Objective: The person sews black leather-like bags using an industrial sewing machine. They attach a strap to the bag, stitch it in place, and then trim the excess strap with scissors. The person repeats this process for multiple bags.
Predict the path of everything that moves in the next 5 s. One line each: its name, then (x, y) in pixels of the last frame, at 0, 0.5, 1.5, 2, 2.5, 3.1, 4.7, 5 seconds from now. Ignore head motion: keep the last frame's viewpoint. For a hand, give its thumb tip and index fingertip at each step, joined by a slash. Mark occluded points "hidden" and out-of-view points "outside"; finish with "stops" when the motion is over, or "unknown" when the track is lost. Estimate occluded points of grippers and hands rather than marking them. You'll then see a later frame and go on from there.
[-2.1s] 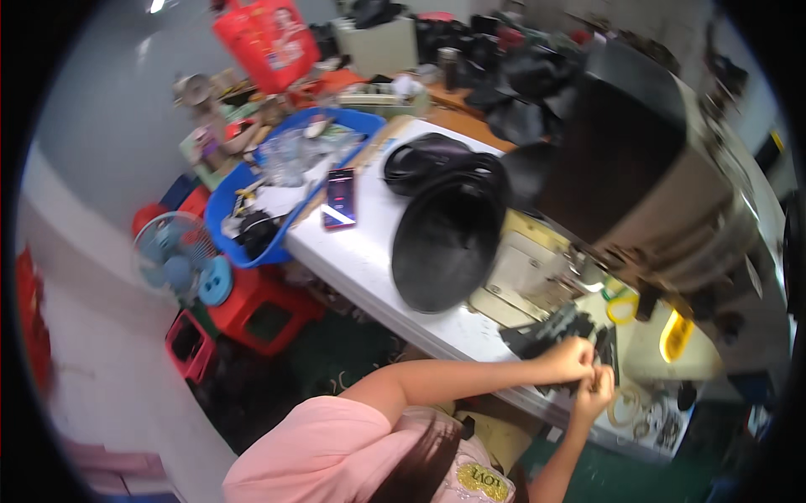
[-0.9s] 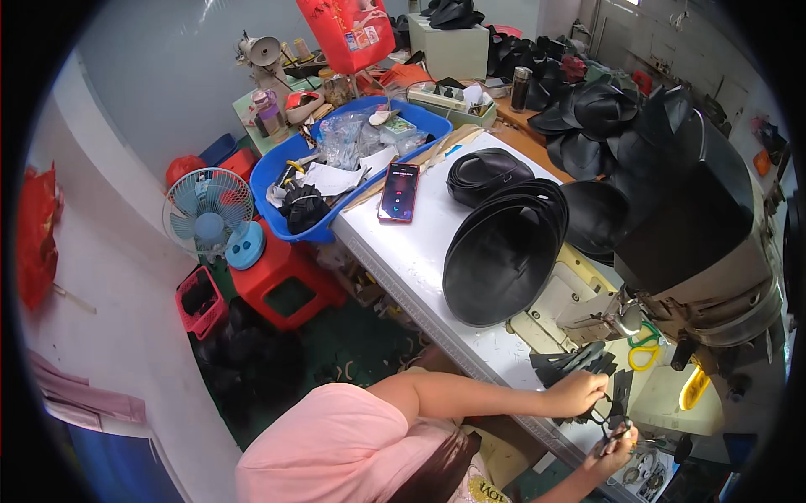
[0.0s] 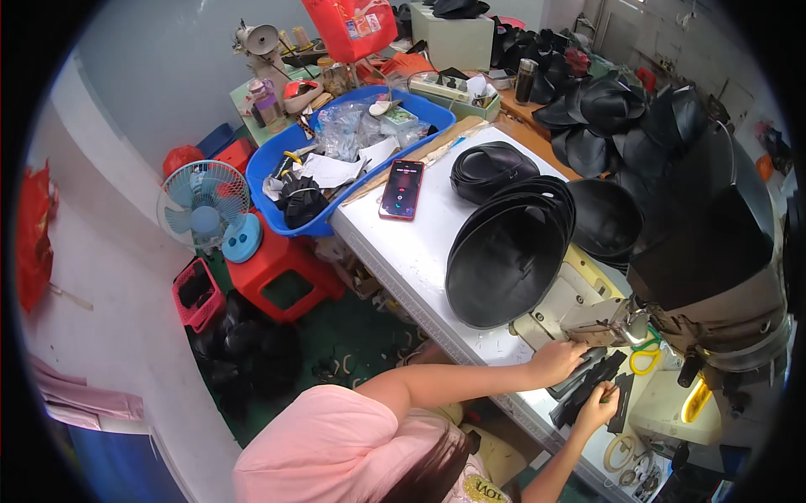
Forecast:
red smartphone: (402, 190) (402, 190) (417, 156) (428, 141) (419, 150) stops
stack of black oval leather pieces: (508, 255) (508, 255) (508, 255) (508, 255) (510, 249) (511, 229) (595, 200) (595, 200)
black leather piece with buckle and strap: (491, 167) (491, 167) (491, 167) (491, 167) (491, 167) (491, 167) (490, 171) (479, 181)
small thread snips: (608, 394) (602, 397) (585, 432) (580, 433) (580, 433) (579, 430) (573, 426) (578, 413)
left hand: (581, 361)/(579, 355) (562, 332)/(563, 329) (418, 184)/(401, 147) (445, 157)/(430, 134) (556, 263)/(540, 254) (567, 232)/(537, 209) (473, 203)/(469, 181) (470, 160)/(450, 164)
right hand: (602, 383)/(601, 386) (596, 386)/(605, 382) (589, 420)/(590, 418) (587, 419)/(585, 419) (586, 419)/(585, 419) (583, 417)/(585, 414) (578, 413)/(581, 410) (573, 401)/(579, 407)

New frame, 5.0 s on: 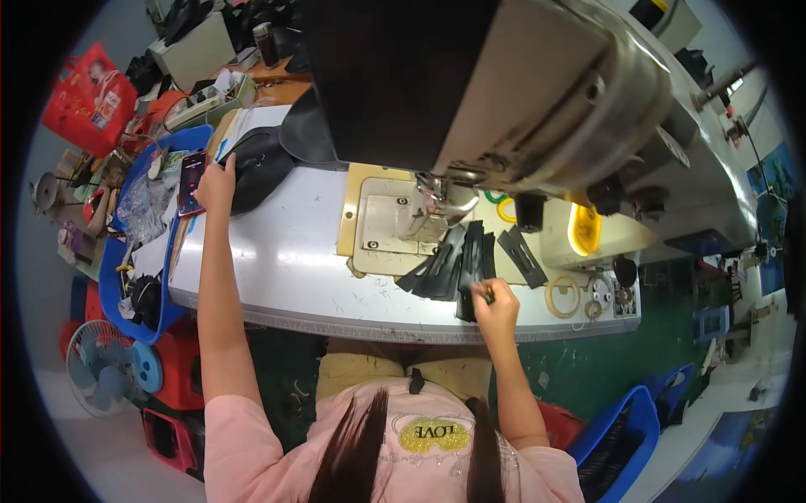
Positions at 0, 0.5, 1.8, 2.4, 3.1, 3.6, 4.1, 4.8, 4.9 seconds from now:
black leather piece with buckle and strap: (256, 167) (208, 159) (294, 211) (294, 211) (294, 211) (294, 211) (294, 211) (298, 214) (299, 216)
small thread snips: (487, 296) (475, 281) (520, 304) (556, 347) (535, 327) (496, 267) (504, 265) (516, 261) (519, 264)
bunch of black leather straps: (475, 264) (475, 264) (491, 282) (493, 290) (463, 298) (486, 258) (487, 250) (475, 254) (475, 254)
fanned bunch of black leather straps: (436, 269) (436, 269) (436, 269) (436, 269) (436, 269) (412, 273) (453, 250) (452, 262) (452, 262)
left hand: (233, 159)/(222, 175) (194, 175)/(193, 184) (481, 344)/(508, 306) (496, 343)/(524, 312) (540, 297)/(517, 278) (475, 274)/(476, 243) (480, 297)/(471, 256) (274, 190)/(265, 206) (276, 189)/(280, 190)
right hand: (473, 289)/(484, 290) (467, 284)/(476, 285) (505, 306)/(516, 299) (547, 333)/(546, 335) (551, 312)/(538, 303) (476, 268)/(487, 255) (483, 249)/(492, 235) (503, 253)/(506, 256) (504, 255)/(505, 257)

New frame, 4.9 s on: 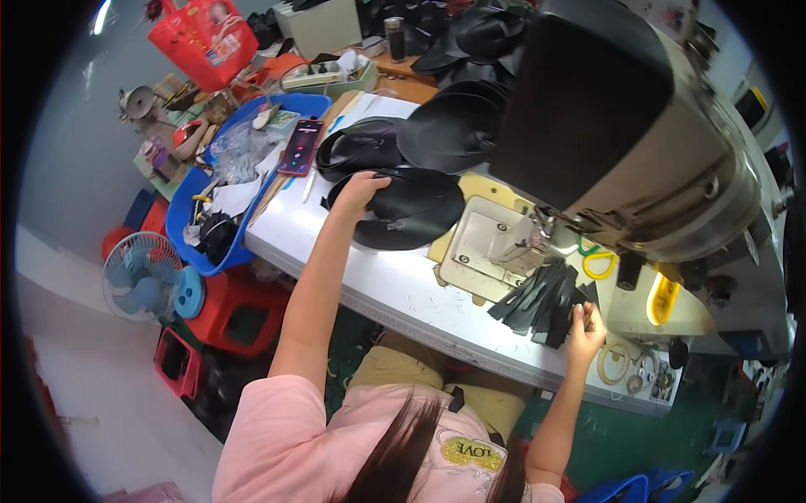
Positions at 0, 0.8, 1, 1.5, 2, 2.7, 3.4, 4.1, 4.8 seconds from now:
black leather piece with buckle and strap: (401, 209) (458, 284) (462, 302) (460, 284) (474, 288) (477, 291) (475, 284) (493, 273) (500, 285)
small thread snips: (587, 319) (525, 342) (524, 342) (520, 345) (506, 341) (504, 344) (570, 319) (574, 304) (577, 291)
left hand: (388, 177)/(390, 178) (457, 305)/(467, 298) (469, 310)/(478, 301) (466, 297)/(465, 312) (472, 306)/(480, 317) (481, 315)/(479, 328) (487, 315)/(481, 313) (495, 282)/(496, 272) (544, 242)/(535, 223)
right hand: (577, 307)/(577, 309) (513, 319)/(516, 314) (512, 318)/(517, 316) (505, 321)/(508, 319) (486, 325)/(482, 333) (486, 327)/(482, 335) (542, 315)/(551, 302) (513, 288)/(520, 271) (552, 272)/(556, 268)

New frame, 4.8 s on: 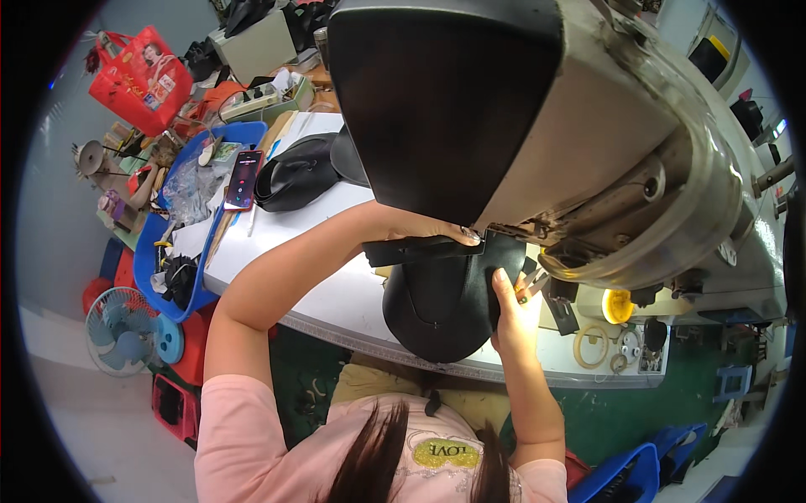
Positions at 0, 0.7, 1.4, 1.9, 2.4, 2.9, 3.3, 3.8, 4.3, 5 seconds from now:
black leather piece with buckle and strap: (447, 292) (445, 289) (447, 281) (451, 284) (452, 282) (451, 292) (452, 291) (460, 282) (398, 305) (381, 290)
small thread snips: (531, 285) (531, 281) hidden hidden (643, 370) hidden hidden hidden (455, 354) (505, 353)
left hand: (478, 245)/(470, 224) (479, 233)/(475, 211) (477, 224)/(478, 206) (474, 230)/(477, 213) (473, 225)/(476, 211) (470, 243)/(476, 230) (471, 242)/(477, 229) (471, 217)/(477, 195) (389, 340)/(391, 329) (345, 305)/(354, 287)

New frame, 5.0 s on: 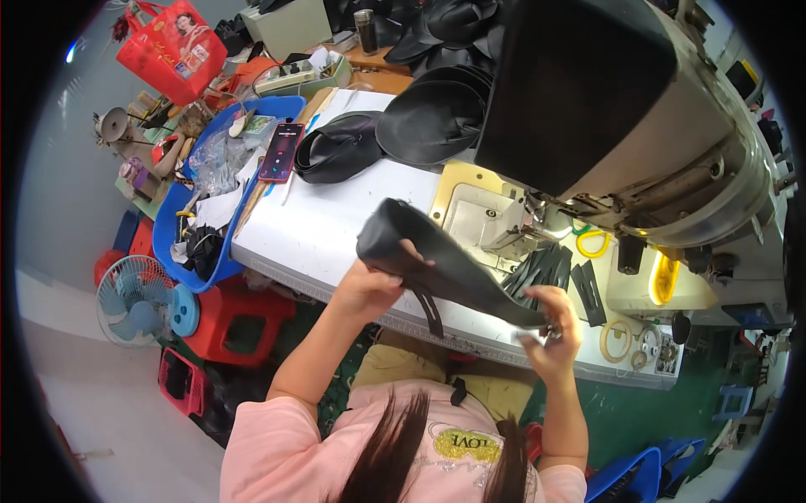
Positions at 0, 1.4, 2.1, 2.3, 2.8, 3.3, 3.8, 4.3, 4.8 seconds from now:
black leather piece with buckle and strap: (435, 264) (440, 256) (473, 274) (471, 274) (477, 274) (492, 281) (493, 285) (490, 283) (518, 264)
small thread snips: (549, 333) (514, 311) hidden hidden hidden hidden hidden hidden (563, 281)
left hand: (396, 277)/(406, 259) (413, 283)/(432, 274) (450, 306)/(469, 297) (459, 322)/(472, 302) (481, 347)/(487, 315) (466, 341)/(489, 326) (466, 333)/(483, 320) (462, 329)/(481, 318) (487, 247)/(510, 239)
right hand: (520, 319)/(539, 303) (477, 305)/(491, 300) (499, 321)/(501, 281) (502, 321)/(503, 282) (513, 322)/(512, 284) (503, 325)/(504, 288) (502, 321)/(504, 286) (497, 316)/(498, 282) (533, 280)/(543, 279)

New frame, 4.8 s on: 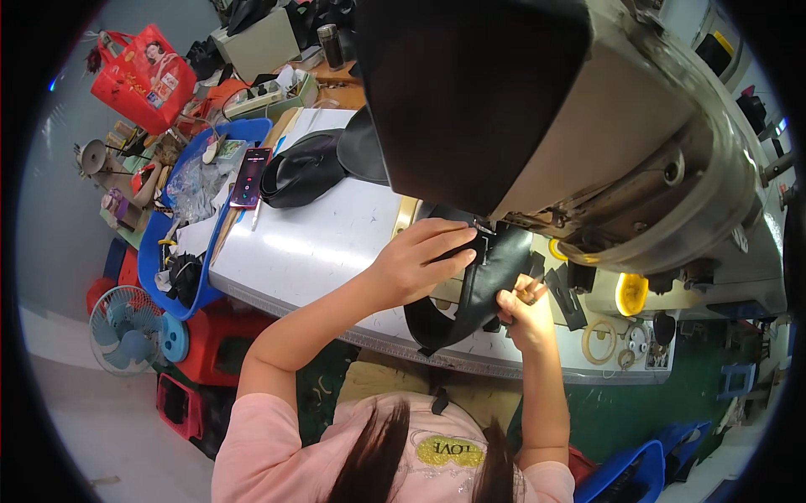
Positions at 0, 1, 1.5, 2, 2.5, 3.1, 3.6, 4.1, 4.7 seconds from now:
black leather piece with buckle and strap: (481, 277) (487, 278) (489, 272) (493, 275) (493, 272) (494, 275) (494, 275) (494, 272) (453, 302)
small thread snips: (533, 290) (544, 277) hidden hidden hidden hidden hidden hidden (573, 315)
left hand: (447, 262)/(468, 253) (460, 249)/(475, 241) (463, 224)/(470, 223) (466, 228)/(473, 224) (465, 228)/(473, 225) (468, 245)/(482, 238) (470, 245)/(479, 238) (466, 239)/(475, 233) (412, 270)/(424, 260)
right hand: (500, 292)/(511, 289) (514, 272)/(532, 282) (683, 323)/(684, 321) (772, 331)/(772, 328) (713, 341)/(719, 327) (708, 339)/(712, 328) (767, 314)/(764, 311) (737, 335)/(736, 326) (563, 318)/(571, 292)

